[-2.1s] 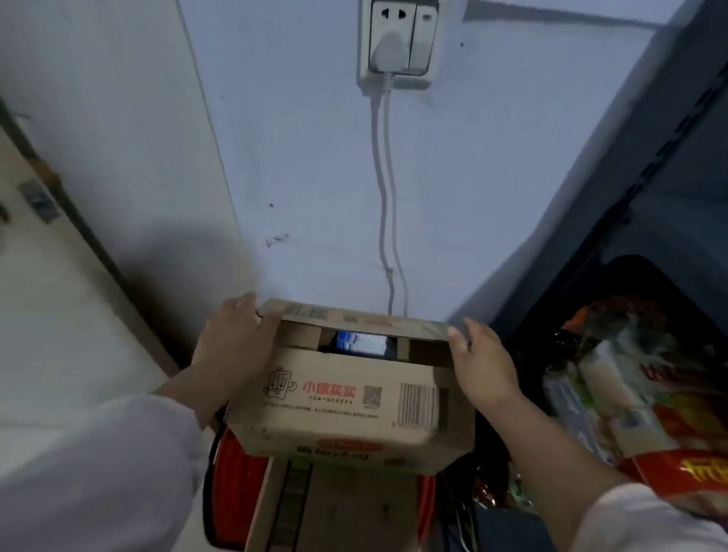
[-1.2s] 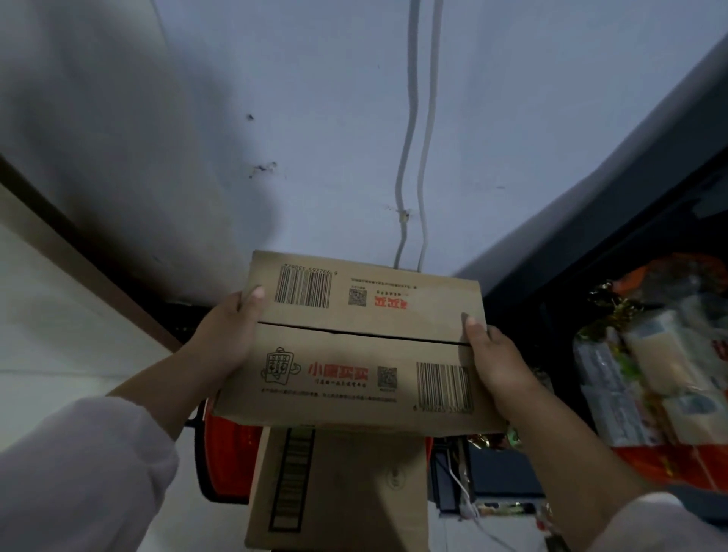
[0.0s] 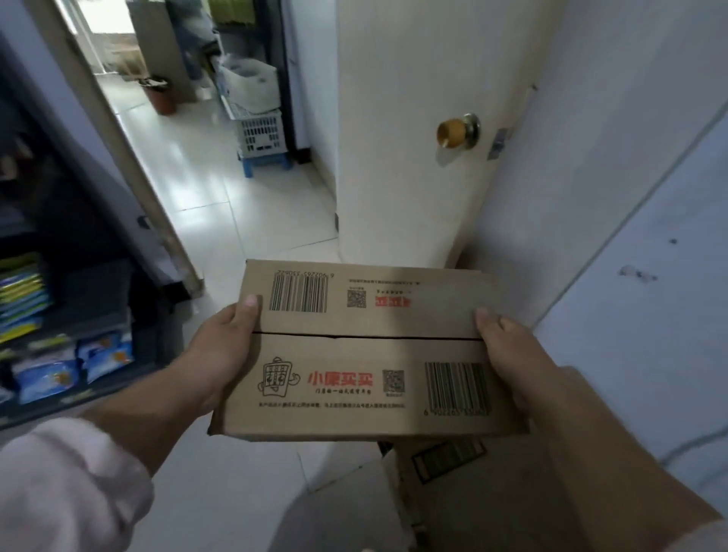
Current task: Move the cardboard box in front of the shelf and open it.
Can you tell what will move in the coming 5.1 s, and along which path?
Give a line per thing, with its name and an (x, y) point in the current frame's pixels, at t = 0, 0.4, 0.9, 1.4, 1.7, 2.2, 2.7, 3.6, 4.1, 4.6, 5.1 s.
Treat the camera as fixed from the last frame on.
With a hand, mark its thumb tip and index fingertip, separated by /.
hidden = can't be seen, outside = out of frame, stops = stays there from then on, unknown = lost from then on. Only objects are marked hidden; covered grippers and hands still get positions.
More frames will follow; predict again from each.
brown cardboard box with red lettering: (366, 346) (86, 391) outside outside outside outside hidden hidden outside outside outside
left hand: (253, 292)/(276, 312) outside outside unknown
right hand: (478, 301)/(470, 322) (223, 295)/(232, 315) outside outside outside outside outside outside outside outside outside

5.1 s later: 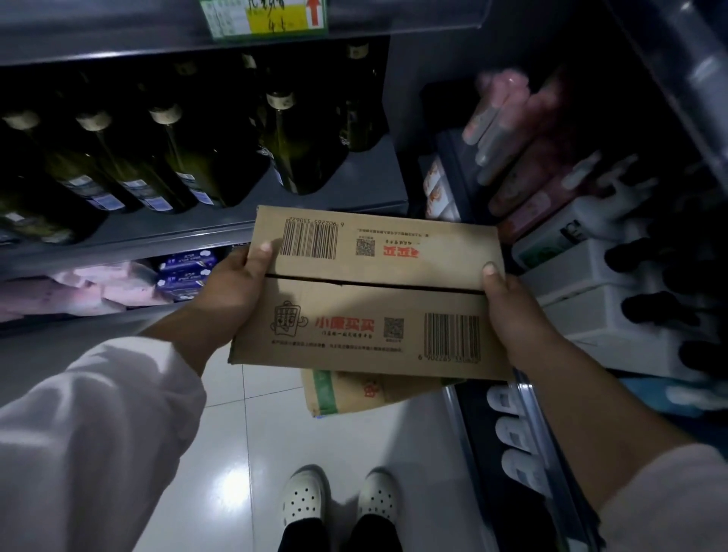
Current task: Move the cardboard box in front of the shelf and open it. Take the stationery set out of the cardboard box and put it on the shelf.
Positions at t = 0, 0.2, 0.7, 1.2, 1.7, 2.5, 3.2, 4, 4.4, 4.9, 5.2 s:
brown cardboard box with red lettering: (375, 291) (377, 295) (377, 317) (372, 320) (373, 328) (373, 315) (397, 303) (389, 308) (373, 303) (372, 302) (381, 304)
left hand: (268, 239)/(276, 248) (259, 240)/(256, 249) (265, 374)/(271, 328) (283, 388)/(284, 378) (315, 321)/(316, 287) (345, 240)/(329, 199) (460, 342)/(450, 314) (344, 307)/(335, 250) (273, 320)/(239, 250) (278, 307)/(256, 233) (344, 289)/(348, 255)
right hand: (491, 260)/(487, 268) (505, 263)/(498, 273) (522, 391)/(499, 374) (458, 402)/(462, 387) (443, 317)/(440, 295) (409, 246)/(443, 205) (576, 292)/(572, 232) (466, 332)/(485, 271) (408, 319)/(418, 278) (429, 286)/(438, 254) (419, 280)/(434, 246)

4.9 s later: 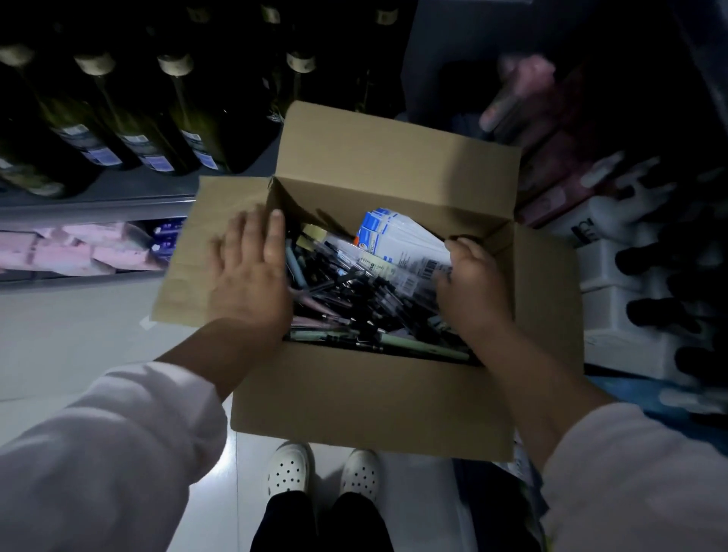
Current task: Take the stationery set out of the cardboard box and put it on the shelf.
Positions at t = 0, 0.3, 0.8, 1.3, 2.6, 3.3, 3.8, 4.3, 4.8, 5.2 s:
thick stack of blue-white set square packs: (407, 244) (405, 240) (399, 246) (414, 214) hidden hidden hidden hidden hidden hidden
left hand: (287, 282)/(270, 203) (354, 269)/(359, 234) (375, 263)/(360, 255) (399, 254)/(395, 230) unknown
right hand: (440, 273)/(451, 241) (429, 266)/(446, 233) (422, 279)/(427, 261) (431, 253)/(439, 242) unknown

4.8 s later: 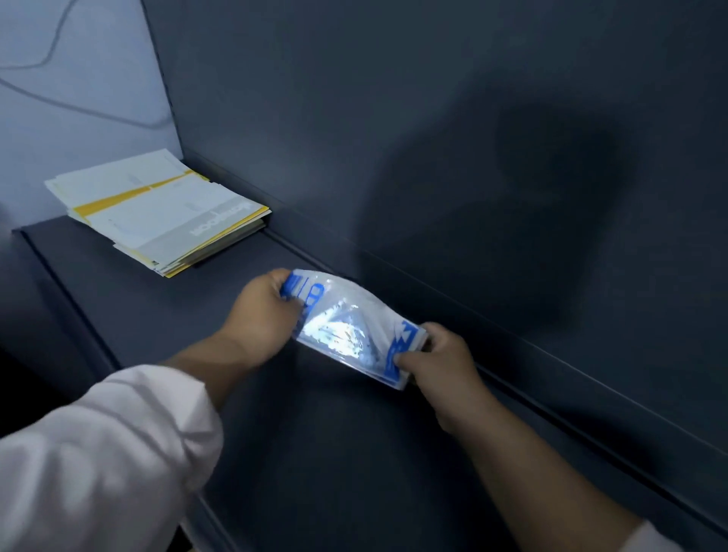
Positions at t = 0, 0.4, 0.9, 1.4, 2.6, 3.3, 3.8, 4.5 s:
thick stack of blue-white set square packs: (350, 327) (349, 315) (351, 333) (346, 329) (364, 310) stops
left hand: (292, 302)/(306, 296) (375, 321)/(356, 275) (356, 360)/(368, 317) (372, 372)/(359, 306) outside outside outside outside
right hand: (398, 363)/(396, 350) (395, 350)/(396, 337) (421, 328)/(401, 320) (412, 325)/(418, 303) outside outside outside outside

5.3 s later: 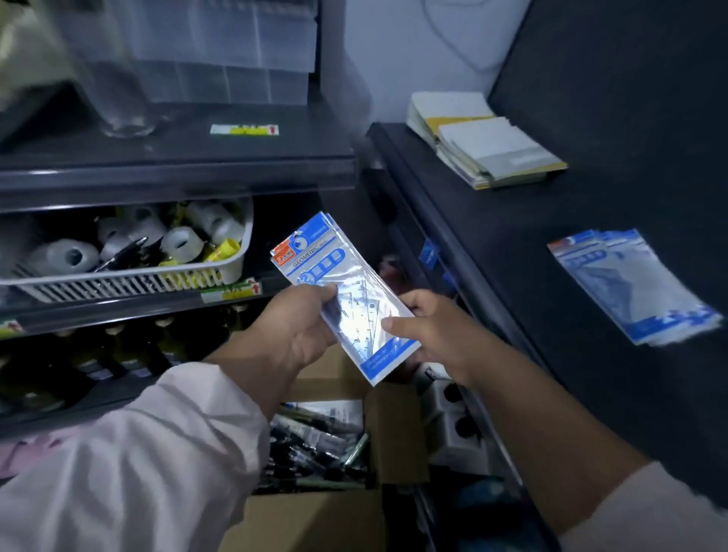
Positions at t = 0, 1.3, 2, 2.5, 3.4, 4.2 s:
thin stack of blue-white set square packs: (345, 298) (582, 283) (578, 270) (581, 285) stops
bundle of rulers in yellow-topped sleeves: (309, 430) (309, 430) (309, 430) (309, 430) (303, 427) (293, 432)
left hand: (337, 291)/(348, 281) (606, 319)/(575, 267) (571, 301)/(557, 249) (395, 319)/(384, 274) (288, 424)/(279, 405) (282, 427)/(277, 403)
right hand: (381, 321)/(385, 310) (632, 300)/(632, 279) (587, 291)/(590, 259) (418, 326)/(420, 295) (320, 431)/(330, 406) (306, 453)/(320, 418)

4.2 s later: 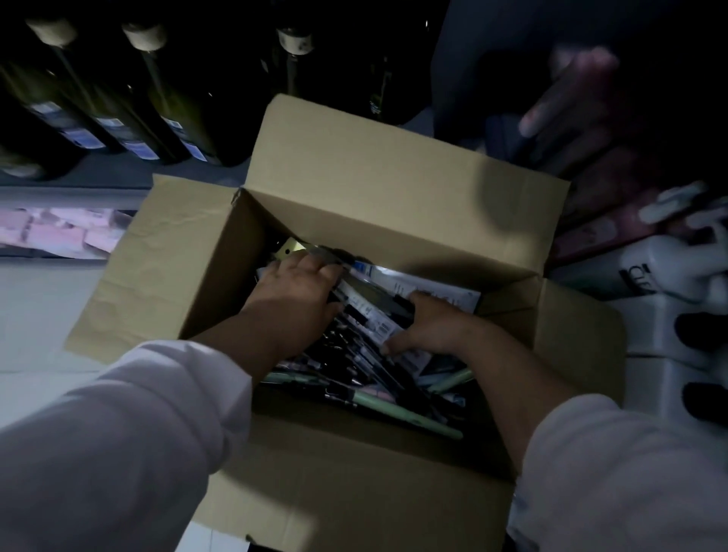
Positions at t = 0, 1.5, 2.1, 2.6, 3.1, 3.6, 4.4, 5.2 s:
bundle of rulers in yellow-topped sleeves: (362, 305) (357, 291) (350, 294) hidden hidden hidden hidden hidden
left hand: (347, 299)/(344, 256) (345, 295)/(364, 259) (343, 291)/(345, 261) unknown
right hand: (378, 346)/(405, 294) (390, 351)/(379, 295) (421, 330)/(418, 309) unknown

